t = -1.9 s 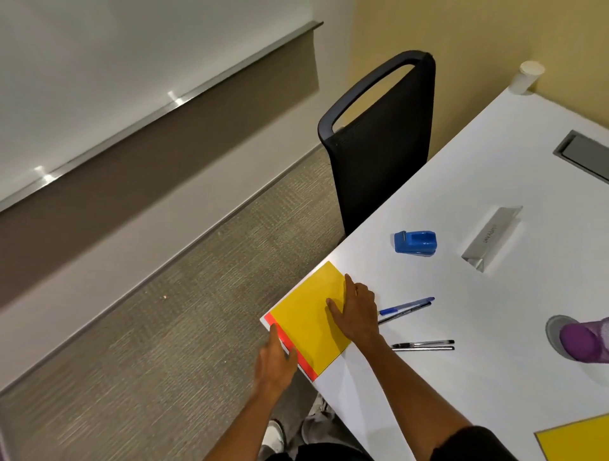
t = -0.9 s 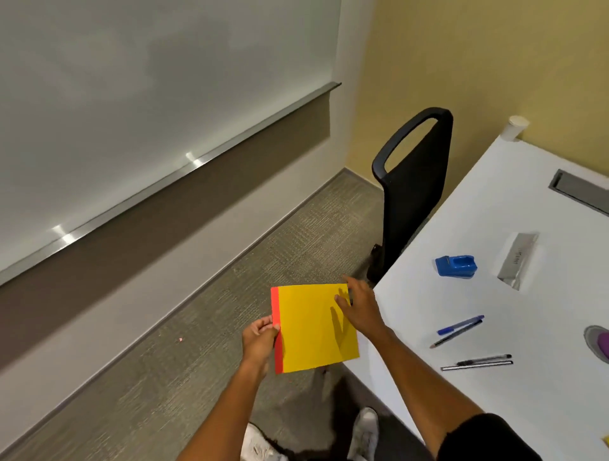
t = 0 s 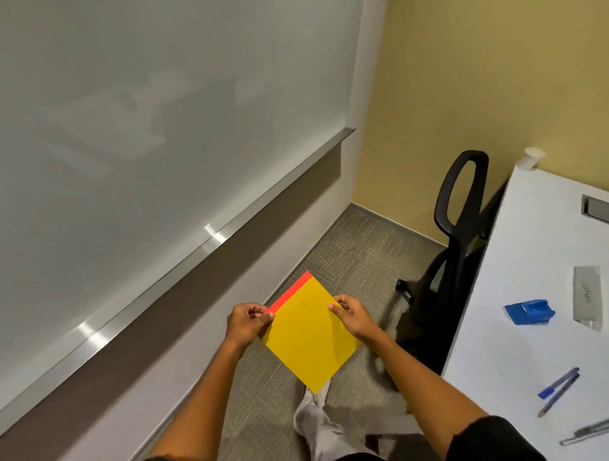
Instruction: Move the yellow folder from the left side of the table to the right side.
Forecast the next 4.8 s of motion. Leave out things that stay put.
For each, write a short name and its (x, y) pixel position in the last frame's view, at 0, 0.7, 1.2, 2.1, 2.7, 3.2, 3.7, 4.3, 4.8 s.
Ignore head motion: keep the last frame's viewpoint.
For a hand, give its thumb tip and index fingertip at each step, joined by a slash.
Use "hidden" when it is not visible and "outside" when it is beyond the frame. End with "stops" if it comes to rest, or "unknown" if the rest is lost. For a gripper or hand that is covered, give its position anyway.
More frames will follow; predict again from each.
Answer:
yellow folder with red spine: (310, 333) (342, 207) (374, 163) (462, 143) (526, 165) (571, 180) (587, 193) (583, 199) (582, 196)
left hand: (273, 316)/(271, 316) (317, 217)/(315, 215) (345, 163)/(344, 158) (439, 122)/(439, 126) (507, 135)/(506, 134) (558, 135)/(561, 140) (584, 146)/(593, 149) (589, 153)/(592, 156) (594, 150)/(595, 154)
right hand: (328, 307)/(327, 310) (367, 201)/(363, 204) (395, 156)/(391, 159) (474, 143)/(470, 141) (524, 161)/(525, 154) (571, 173)/(576, 181) (597, 194)/(603, 200) (599, 199)/(603, 204) (588, 196)/(588, 193)

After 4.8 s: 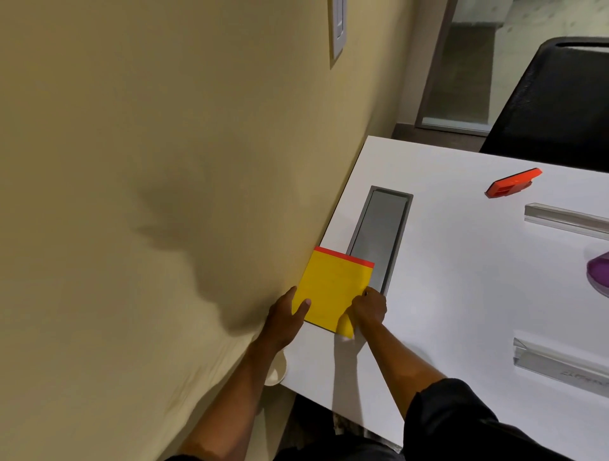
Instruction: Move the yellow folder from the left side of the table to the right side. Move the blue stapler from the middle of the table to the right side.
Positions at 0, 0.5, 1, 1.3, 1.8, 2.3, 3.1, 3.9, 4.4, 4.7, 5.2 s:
left hand: (308, 299)/(295, 286) (330, 325)/(312, 299) (355, 439)/(328, 376) outside/(403, 442) outside outside outside outside outside outside outside
right hand: (361, 302)/(357, 301) (372, 301)/(394, 284) (405, 395)/(444, 357) outside outside unknown

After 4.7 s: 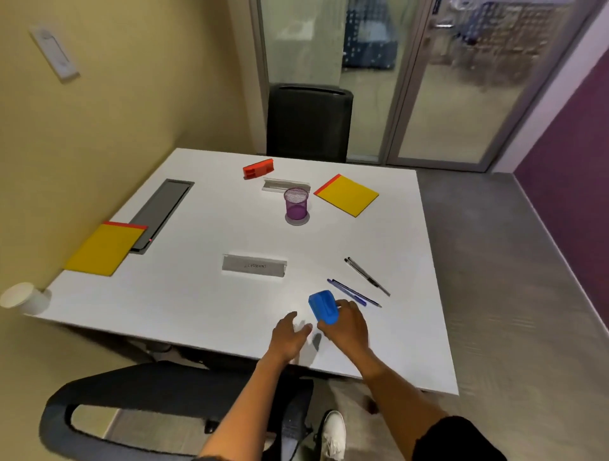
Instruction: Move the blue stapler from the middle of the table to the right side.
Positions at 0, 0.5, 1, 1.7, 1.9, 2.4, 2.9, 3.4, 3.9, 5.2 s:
blue stapler-like tape dispenser: (324, 307) (416, 323) (554, 332) (566, 253) (550, 216) (491, 162) (459, 125) (415, 103) (362, 94) (227, 105)
left hand: (310, 324)/(296, 311) (414, 334)/(390, 319) (572, 344)/(574, 350) (582, 251)/(578, 251) (563, 213)/(559, 212) (502, 159)/(501, 159) (468, 121)/(466, 121) (419, 100)/(416, 102) (367, 89)/(365, 90) (228, 91)/(223, 101)
right hand: (319, 325)/(331, 322) (413, 341)/(429, 327) (565, 346)/(567, 338) (590, 256)/(579, 249) (575, 213)/(567, 210) (510, 156)/(500, 151) (473, 114)/(464, 112) (423, 92)/(415, 88) (367, 84)/(358, 82) (231, 97)/(223, 96)

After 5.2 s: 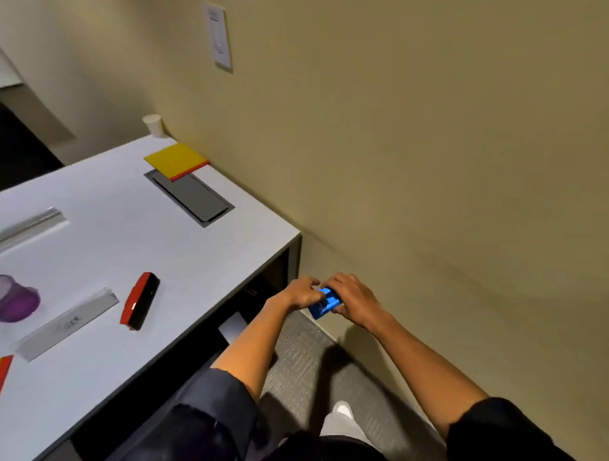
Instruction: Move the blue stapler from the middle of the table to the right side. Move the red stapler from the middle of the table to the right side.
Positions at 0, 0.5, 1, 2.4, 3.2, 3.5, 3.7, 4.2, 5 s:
blue stapler-like tape dispenser: (324, 302) (269, 224) (253, 212) (255, 205) stops
red stapler-like eraser: (140, 300) (140, 300) (140, 300) (140, 300) (135, 306) (142, 307) (150, 305) (152, 263) (217, 187)
left hand: (325, 298)/(320, 289) (243, 229)/(225, 227) (236, 230)/(214, 221) (172, 276)/(140, 279) (134, 317)/(98, 334) (137, 311)/(104, 330) (137, 305)/(104, 323) (148, 283)/(115, 292) (190, 216)/(169, 213)
right hand: (332, 311)/(324, 287) (282, 224)/(269, 215) (265, 213)/(255, 205) (189, 245)/(173, 230) (138, 293)/(126, 291) (151, 295)/(141, 292) (165, 294)/(149, 288) (170, 263)/(157, 251) (223, 195)/(225, 183)

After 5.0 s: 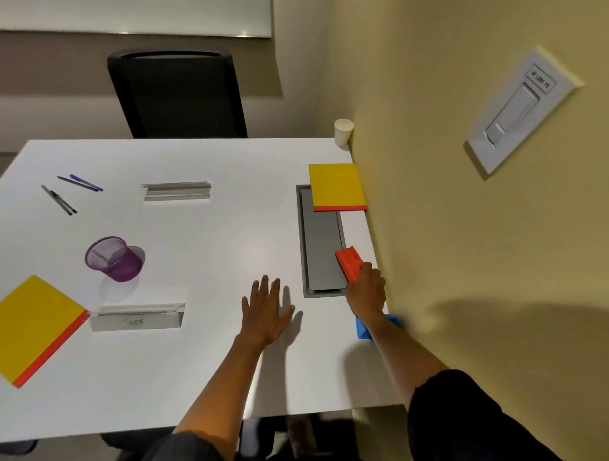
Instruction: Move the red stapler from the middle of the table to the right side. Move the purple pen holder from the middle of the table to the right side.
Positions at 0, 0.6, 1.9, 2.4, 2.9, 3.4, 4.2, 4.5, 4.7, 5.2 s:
red stapler-like eraser: (351, 264) (367, 264) (367, 273) stops
purple mesh pen holder: (113, 259) (113, 259) (113, 259) (113, 259) (113, 259) (113, 259) (136, 253) (180, 240) (228, 234) (329, 221)
left hand: (291, 304)/(275, 278) (292, 304)/(276, 279) (227, 333)/(203, 306) (148, 362)/(106, 351) (114, 362)/(68, 359) (97, 363)/(60, 364) (120, 366)/(79, 359) (160, 318)/(124, 301) (197, 303)/(166, 281) (258, 292)/(232, 267)
right hand: (349, 284)/(363, 269) (362, 287)/(375, 276) (277, 288)/(288, 271) (185, 311)/(198, 282) (136, 304)/(155, 262) (117, 279)/(115, 246) (145, 261)/(144, 252) (188, 250)/(190, 242) (238, 244)/(237, 234) (332, 230)/(335, 223)

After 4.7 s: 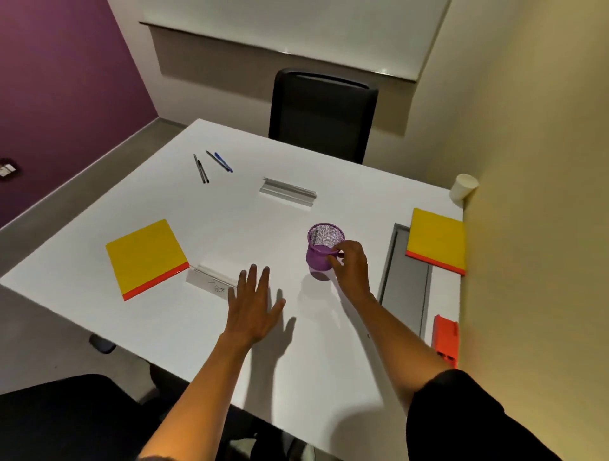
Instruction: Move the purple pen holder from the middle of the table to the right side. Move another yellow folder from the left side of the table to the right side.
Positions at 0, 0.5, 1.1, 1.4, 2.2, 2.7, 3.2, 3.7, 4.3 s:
purple mesh pen holder: (324, 247) (424, 273) (456, 285) stops
left hand: (281, 297)/(264, 267) (339, 313)/(321, 279) (346, 312)/(331, 280) (348, 315)/(332, 284) (279, 324)/(260, 287) (102, 363)/(63, 322) outside outside outside
right hand: (331, 259)/(334, 251) (427, 284)/(432, 277) (456, 294)/(465, 289) (457, 296)/(465, 291) (342, 283)/(358, 265) (175, 313)/(199, 274) outside outside outside/(32, 259)

